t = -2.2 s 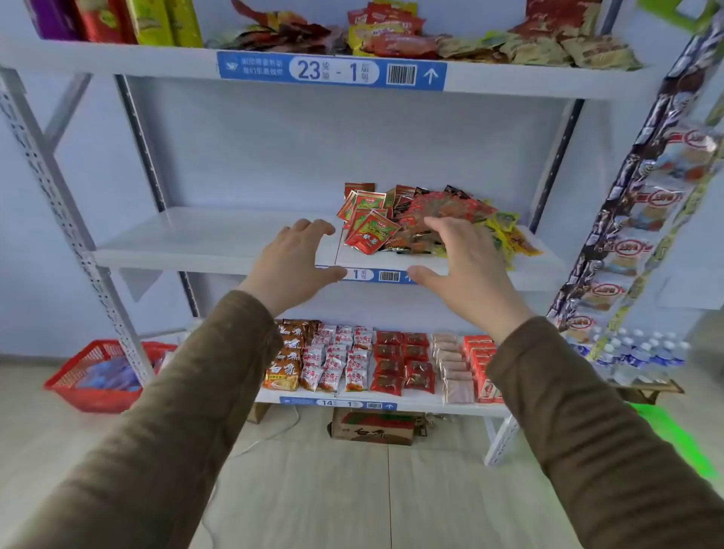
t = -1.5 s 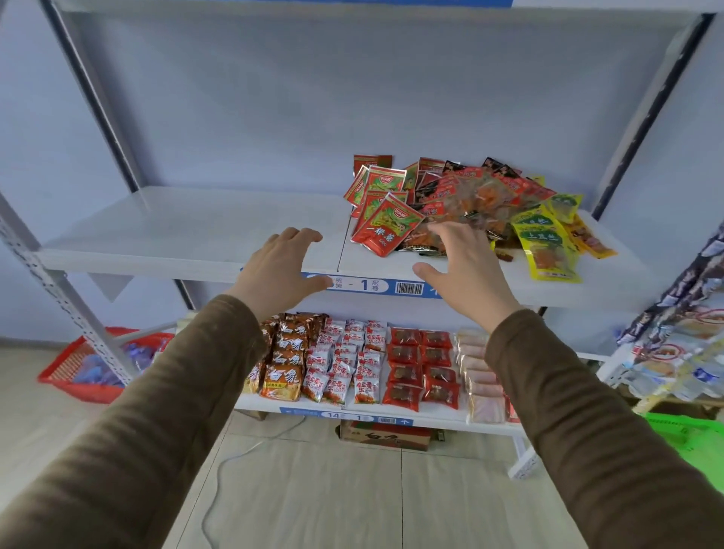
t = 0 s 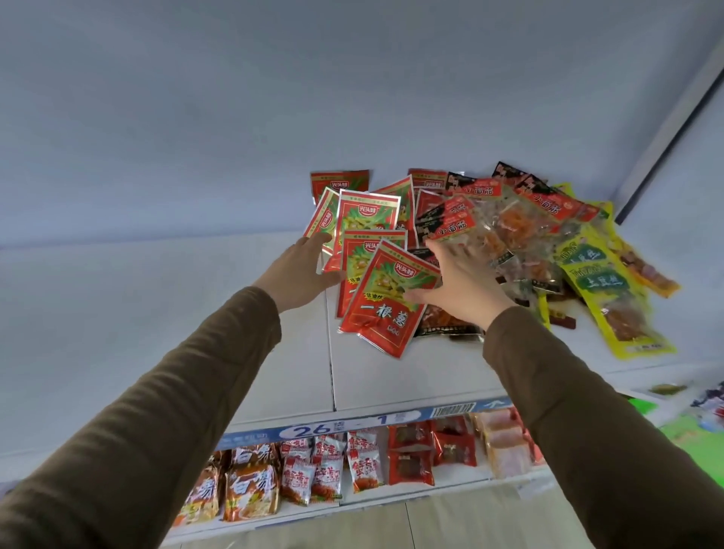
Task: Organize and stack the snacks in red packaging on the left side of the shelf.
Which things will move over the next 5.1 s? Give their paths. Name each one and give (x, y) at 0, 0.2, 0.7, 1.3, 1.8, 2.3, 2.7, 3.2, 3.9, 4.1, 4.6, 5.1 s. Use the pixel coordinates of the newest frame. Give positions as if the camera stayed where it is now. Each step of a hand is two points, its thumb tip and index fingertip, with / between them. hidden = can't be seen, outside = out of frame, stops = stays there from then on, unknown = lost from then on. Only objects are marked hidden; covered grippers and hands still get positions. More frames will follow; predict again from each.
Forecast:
bunch of red and green snack packets: (373, 272) (370, 270) (358, 263) (341, 261) (302, 259) (289, 260) (276, 263) (292, 250) (258, 265) (246, 264) (213, 263) (132, 269)
left hand: (351, 268)/(342, 231) (354, 257)/(347, 224) (360, 233)/(355, 229) (358, 262)/(331, 236) (309, 246)/(293, 232) (297, 250)/(280, 238) (280, 249)/(268, 245) (251, 234)/(279, 240) (264, 249)/(259, 256) (252, 248)/(247, 256) (218, 246)/(217, 254) (109, 253)/(124, 257)
right hand: (400, 293)/(428, 240) (386, 307)/(424, 235) (357, 289)/(398, 224) (341, 280)/(369, 213) (364, 229)/(417, 186) (340, 239)/(385, 179) (367, 176)/(424, 140) (309, 239)/(316, 226) (331, 221)/(353, 214) (322, 234)/(358, 215) (278, 209)/(279, 215) (122, 249)/(149, 247)

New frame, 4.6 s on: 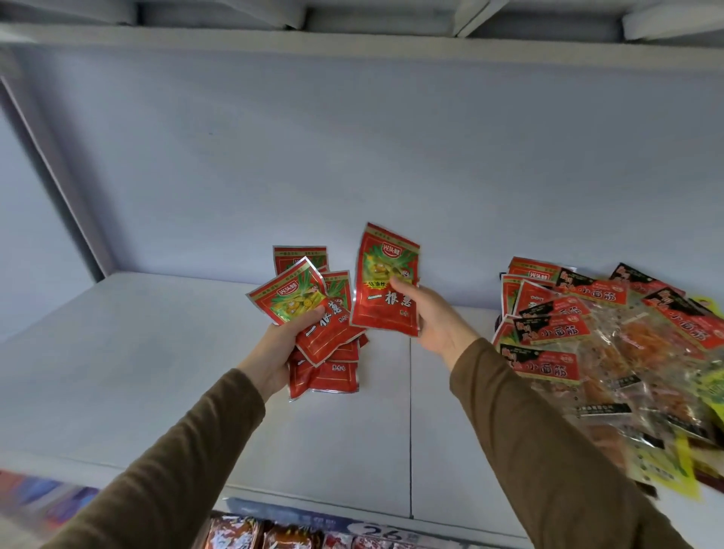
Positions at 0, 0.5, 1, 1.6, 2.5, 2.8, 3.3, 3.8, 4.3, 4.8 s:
bunch of red and green snack packets: (313, 323) (252, 317) (123, 309) (100, 288) (102, 321) (100, 315) (92, 317) (84, 319) (83, 321) (84, 310)
left hand: (325, 310)/(318, 314) (241, 305)/(245, 304) (96, 299)/(119, 303) (77, 264)/(91, 271) (81, 300)/(77, 281) (80, 292)/(76, 279) (77, 294)/(63, 272) (74, 306)/(61, 279) (70, 305)/(56, 275) (97, 313)/(98, 266)
right hand: (384, 284)/(380, 287) (248, 300)/(265, 299) (108, 288)/(161, 301) (98, 268)/(126, 279) (84, 296)/(133, 283) (92, 289)/(127, 274) (77, 291)/(128, 279) (79, 298)/(103, 291) (79, 301)/(106, 296) (128, 313)/(156, 283)

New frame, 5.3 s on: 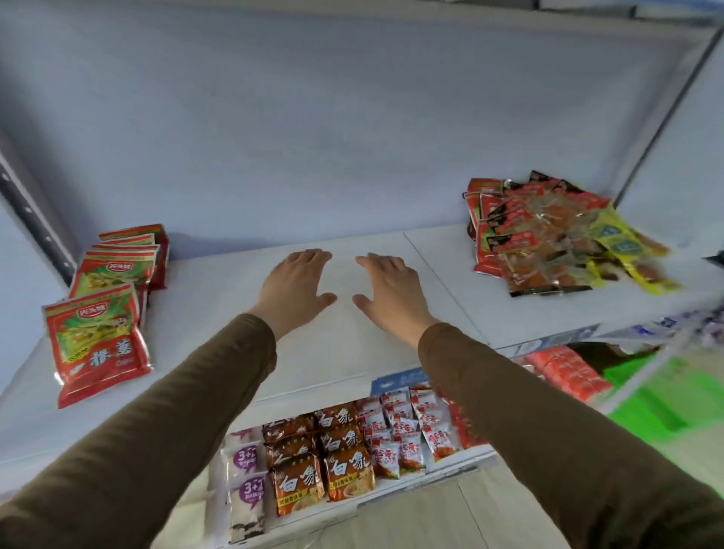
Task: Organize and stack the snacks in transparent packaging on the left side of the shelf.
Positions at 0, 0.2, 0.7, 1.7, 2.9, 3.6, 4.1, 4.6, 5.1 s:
bunch of transparent snack packets with red-black tops: (526, 243) (526, 243) (526, 243) (527, 246) (552, 201) (509, 248) (516, 254) (540, 248) (516, 247)
left hand: (336, 293)/(326, 251) (422, 291)/(412, 248) (514, 278)/(503, 238) (534, 259)/(497, 232) (592, 199)/(553, 191) (543, 256)/(507, 249) (545, 256)/(518, 252) (567, 250)/(534, 245) (544, 245)/(510, 244)
right hand: (355, 293)/(361, 256) (443, 297)/(446, 259) (535, 283)/(539, 256) (550, 234)/(551, 209) (558, 193)/(557, 173) (559, 270)/(556, 226) (588, 213)/(585, 196) (568, 227)/(559, 216) (580, 217)/(582, 212)

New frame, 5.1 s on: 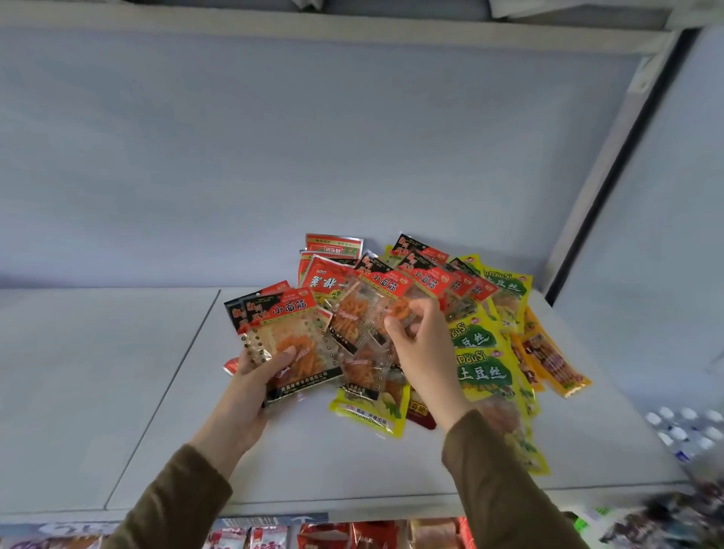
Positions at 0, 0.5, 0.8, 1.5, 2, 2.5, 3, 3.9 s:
bunch of transparent snack packets with red-black tops: (288, 343) (291, 339) (289, 333) (261, 322) outside outside outside outside
left hand: (297, 353)/(284, 336) (305, 349)/(291, 330) (300, 345)/(287, 327) (269, 341)/(257, 315) (27, 372)/(49, 337) outside outside outside
right hand: (386, 315)/(407, 304) (354, 295)/(405, 254) (396, 250)/(455, 214) (267, 311)/(318, 263) (46, 342)/(73, 337) outside/(26, 311) outside outside

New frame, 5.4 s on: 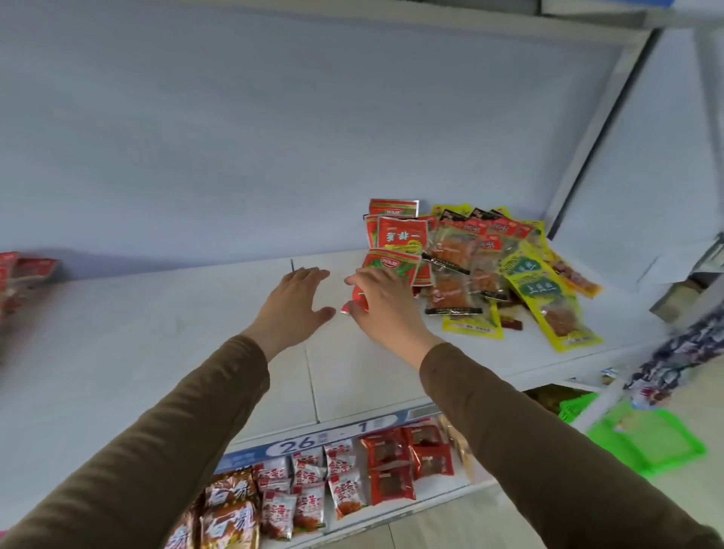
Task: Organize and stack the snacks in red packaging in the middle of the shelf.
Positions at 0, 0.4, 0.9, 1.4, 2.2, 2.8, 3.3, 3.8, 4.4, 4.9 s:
bunch of red and green snack packets: (393, 249) (393, 249) (385, 269) (388, 258) (354, 264) (332, 243) (336, 253) (348, 243) (354, 253) (350, 276)
left hand: (332, 306)/(324, 269) (370, 295)/(359, 262) (392, 273)/(364, 249) (407, 236)/(377, 230) (372, 242)/(359, 243) (333, 227)/(337, 238) (338, 237)/(346, 243) (345, 238)/(351, 244) (368, 230)/(346, 232) (369, 252)/(361, 261)
right hand: (349, 300)/(350, 279) (390, 290)/(392, 270) (400, 272)/(427, 241) (416, 242)/(429, 215) (410, 241)/(408, 216) (401, 205)/(378, 210) (374, 251)/(374, 219) (385, 232)/(393, 209) (389, 244)/(393, 230) (389, 258)/(389, 243)

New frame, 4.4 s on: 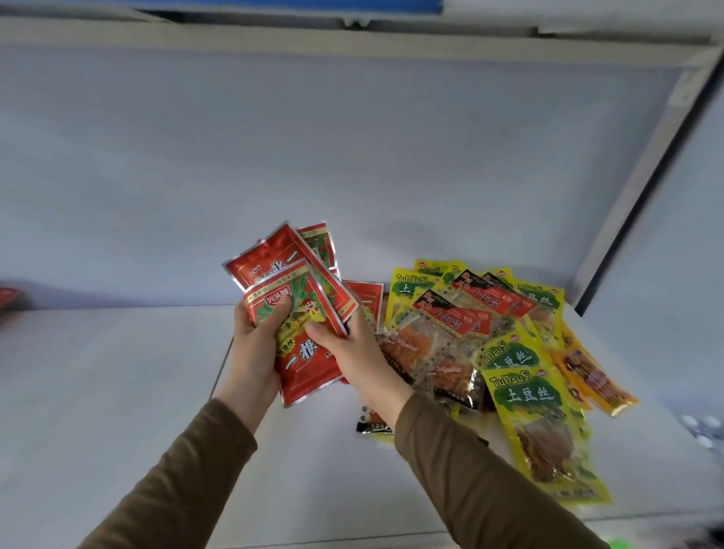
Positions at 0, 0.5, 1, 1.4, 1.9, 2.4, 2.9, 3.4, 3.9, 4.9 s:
bunch of red and green snack packets: (296, 315) (285, 344) (270, 347) (272, 351) (282, 345) (305, 349) (231, 358) (2, 387) outside outside
left hand: (289, 298)/(276, 294) (264, 334)/(285, 332) (278, 344)/(273, 345) (278, 344)/(271, 345) (289, 335)/(280, 335) (292, 329)/(300, 339) (226, 351)/(231, 350) (8, 374)/(5, 371) outside outside
right hand: (303, 320)/(326, 298) (298, 340)/(316, 314) (360, 284)/(382, 273) (363, 295)/(381, 285) (381, 205)/(376, 215) (317, 292)/(319, 302) (229, 323)/(260, 317) (18, 357)/(71, 349) outside/(32, 330) outside

